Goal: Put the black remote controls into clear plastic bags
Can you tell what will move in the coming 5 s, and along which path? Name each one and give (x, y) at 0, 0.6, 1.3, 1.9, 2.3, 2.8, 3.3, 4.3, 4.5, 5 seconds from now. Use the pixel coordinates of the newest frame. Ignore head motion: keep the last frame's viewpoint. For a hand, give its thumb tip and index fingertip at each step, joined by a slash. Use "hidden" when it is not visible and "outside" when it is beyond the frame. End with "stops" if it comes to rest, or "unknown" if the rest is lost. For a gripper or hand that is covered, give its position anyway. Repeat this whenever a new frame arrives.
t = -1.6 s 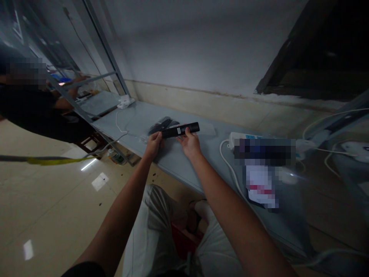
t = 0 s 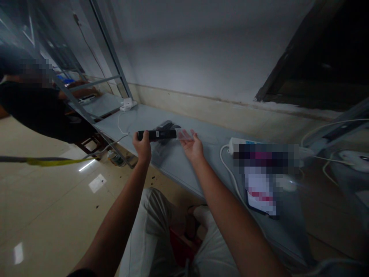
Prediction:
black remote control: (156, 135) (162, 135) (175, 135) (187, 133) (183, 136) (185, 135) (189, 135) (165, 129) (166, 130) (168, 131)
clear plastic bag: (192, 135) (191, 136) (189, 136) (188, 133) (180, 137) (182, 137) (182, 137) (164, 131) (164, 132) (166, 133)
left hand: (146, 131)/(145, 134) (153, 130)/(150, 134) (162, 132)/(158, 136) (170, 137)/(169, 140) (164, 142)/(166, 142) (169, 146)/(170, 145) (157, 139)/(158, 145) (166, 136)/(162, 129) (170, 137)/(166, 127) (171, 132)/(168, 124)
right hand: (194, 134)/(191, 130) (188, 134)/(189, 129) (184, 133)/(187, 130) (175, 136)/(175, 133) (179, 134)/(177, 134) (183, 134)/(183, 132) (186, 133)/(186, 133) (185, 135)/(183, 135) stops

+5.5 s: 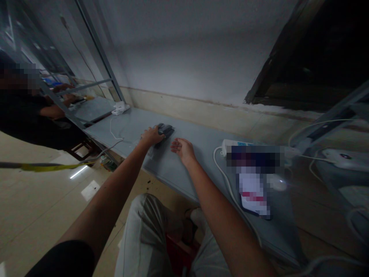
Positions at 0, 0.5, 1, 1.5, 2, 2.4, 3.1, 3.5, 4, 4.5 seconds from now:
black remote control: (163, 135) (163, 134) (160, 135) (160, 135) (160, 135) (160, 135) (160, 135) (161, 134) (161, 134) (177, 138)
clear plastic bag: (161, 137) (161, 136) (158, 139) (158, 139) (158, 139) (158, 139) (158, 139) (159, 137) (159, 136) (177, 138)
left hand: (165, 135)/(158, 126) (168, 139)/(159, 126) (173, 137)/(172, 137) (179, 149)/(178, 150) (179, 148)/(178, 150) (179, 148)/(177, 150) (175, 146)/(175, 146) (165, 138)/(165, 136) (164, 137)/(162, 132) (174, 143)/(176, 133)
right hand: (177, 139)/(175, 139) (177, 140)/(175, 140) (185, 139)/(182, 139) (186, 141)/(183, 141) (187, 141)/(183, 141) (186, 141)/(183, 141) (186, 140)/(183, 140) (185, 140)/(182, 141) (185, 141)/(182, 141) (185, 132)/(184, 134)

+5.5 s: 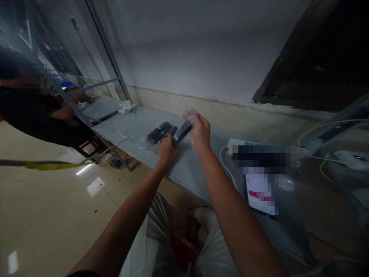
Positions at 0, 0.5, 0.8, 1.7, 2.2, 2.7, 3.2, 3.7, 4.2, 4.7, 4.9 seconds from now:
black remote control: (179, 134) (178, 136) (177, 137) (177, 139) (178, 141) (182, 139) stops
clear plastic bag: (182, 129) (191, 125) (203, 119) (198, 134) (200, 136) (204, 140) (204, 140) (203, 142) (201, 144) stops
left hand: (177, 145)/(173, 140) (176, 144)/(173, 138) (176, 144)/(172, 135) (181, 144)/(175, 136) (183, 147)/(178, 138) (176, 138)/(171, 137) (170, 137)/(168, 136) (173, 137)/(166, 135) (169, 137)/(164, 135) (171, 137)/(167, 136) (173, 137)/(170, 136)
right hand: (195, 112)/(190, 111) (189, 118)/(189, 118) (199, 112)/(191, 114) (192, 130)/(184, 134) (186, 131)/(184, 135) (190, 136)/(190, 132) (190, 133)/(190, 133) (191, 134)/(190, 133) (189, 136)/(188, 135) (191, 136)/(190, 135) (193, 136)/(191, 135)

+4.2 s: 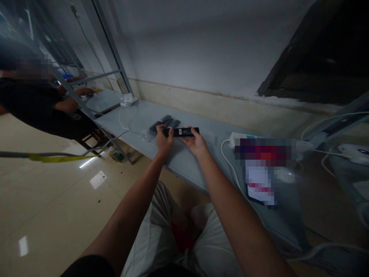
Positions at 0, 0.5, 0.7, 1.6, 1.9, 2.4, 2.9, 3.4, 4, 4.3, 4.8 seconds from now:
left hand: (171, 129)/(166, 127) (173, 129)/(170, 128) (175, 129)/(172, 128) (167, 126)/(169, 129) (160, 127)/(168, 130) (158, 127)/(166, 131) (175, 132)/(173, 127) (177, 135)/(177, 129) (177, 132)/(171, 125) (173, 130)/(173, 126) (170, 128)/(169, 128)
right hand: (191, 128)/(190, 128) (193, 129)/(192, 128) (195, 129)/(193, 128) (197, 129)/(195, 129) stops

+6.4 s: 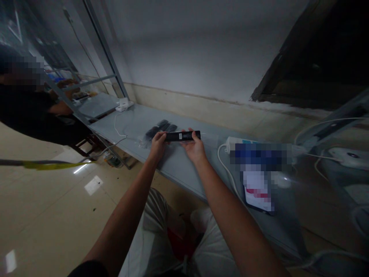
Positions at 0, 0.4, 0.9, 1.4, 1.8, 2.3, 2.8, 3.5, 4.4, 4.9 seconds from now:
black remote control: (181, 136) (172, 133) (152, 132) (155, 131) (163, 133) (168, 134) (174, 135) (174, 136) (188, 135) (185, 137)
clear plastic bag: (203, 138) (197, 138) (191, 136) (191, 136) (191, 137) (189, 137) (188, 136) (186, 136) (188, 135) (182, 138)
left hand: (167, 133)/(166, 134) (157, 127)/(157, 128) (137, 125)/(136, 126) (140, 125)/(139, 126) (150, 126)/(147, 128) (155, 128)/(154, 133) (156, 133)/(158, 135) (161, 135)/(158, 137) (172, 139)/(171, 140) (168, 140)/(168, 141)
right hand: (193, 131)/(190, 129) (198, 131)/(189, 130) (198, 132)/(194, 130) (195, 133)/(193, 131) (192, 133)/(190, 130) (186, 134)/(187, 129) (186, 133)/(187, 129) (183, 134)/(183, 130) (176, 136)/(175, 133) (189, 133)/(187, 133)

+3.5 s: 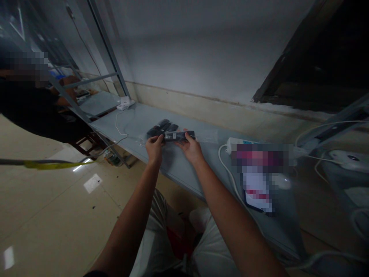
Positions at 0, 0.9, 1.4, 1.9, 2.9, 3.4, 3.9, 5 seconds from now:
black remote control: (175, 136) (190, 135) (186, 137) (191, 136) (191, 147) (189, 153) stops
clear plastic bag: (188, 136) (190, 135) (184, 138) (187, 138) (189, 154) (187, 159) stops
black remote control: (171, 129) (171, 129) (171, 129) (171, 129) (168, 132) (168, 135) (181, 134) (175, 128)
clear plastic bag: (171, 130) (171, 130) (171, 130) (171, 130) (166, 134) (166, 136) (181, 135) (178, 123)
left hand: (162, 134)/(159, 137) (173, 138)/(172, 140) (169, 140)/(169, 141) (176, 143)/(176, 146) (169, 139)/(167, 136) (173, 143)/(170, 131) (178, 143)/(177, 132) (172, 141)/(168, 137)
right hand: (185, 134)/(185, 130) (177, 136)/(176, 132) (190, 133)/(189, 133) (191, 132)/(190, 133) (188, 144)/(191, 138) (186, 140)/(184, 134) (187, 129)/(189, 127) (194, 103)/(186, 102)

